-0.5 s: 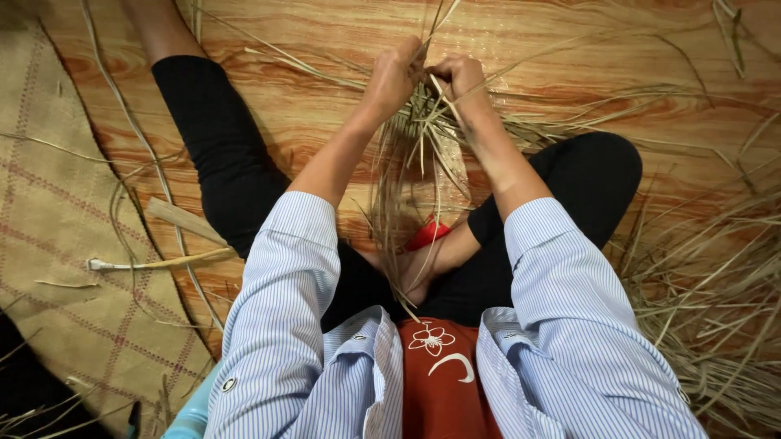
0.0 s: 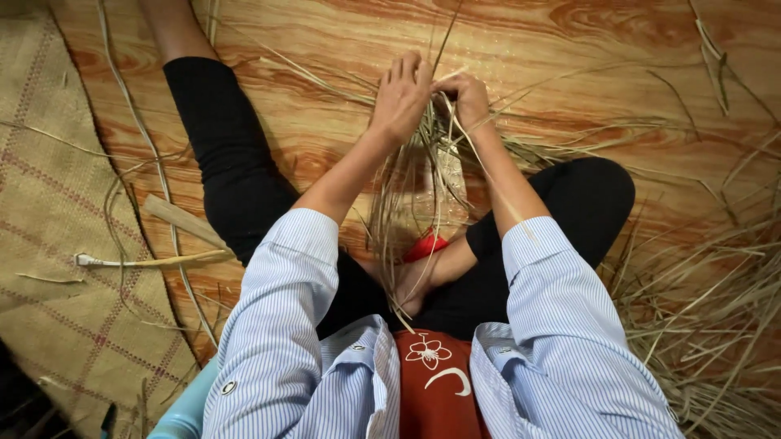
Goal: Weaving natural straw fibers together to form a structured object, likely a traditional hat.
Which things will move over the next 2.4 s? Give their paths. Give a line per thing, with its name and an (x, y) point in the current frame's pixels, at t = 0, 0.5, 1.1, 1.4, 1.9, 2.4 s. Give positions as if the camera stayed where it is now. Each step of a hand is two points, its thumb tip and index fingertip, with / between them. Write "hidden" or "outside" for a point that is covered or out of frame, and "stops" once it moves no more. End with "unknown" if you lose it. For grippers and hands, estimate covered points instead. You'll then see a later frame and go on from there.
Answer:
left hand: (422, 86)/(422, 73) (433, 83)/(429, 89) (426, 80)/(432, 43) (420, 83)/(437, 85) (428, 76)/(431, 77) (424, 81)/(429, 65)

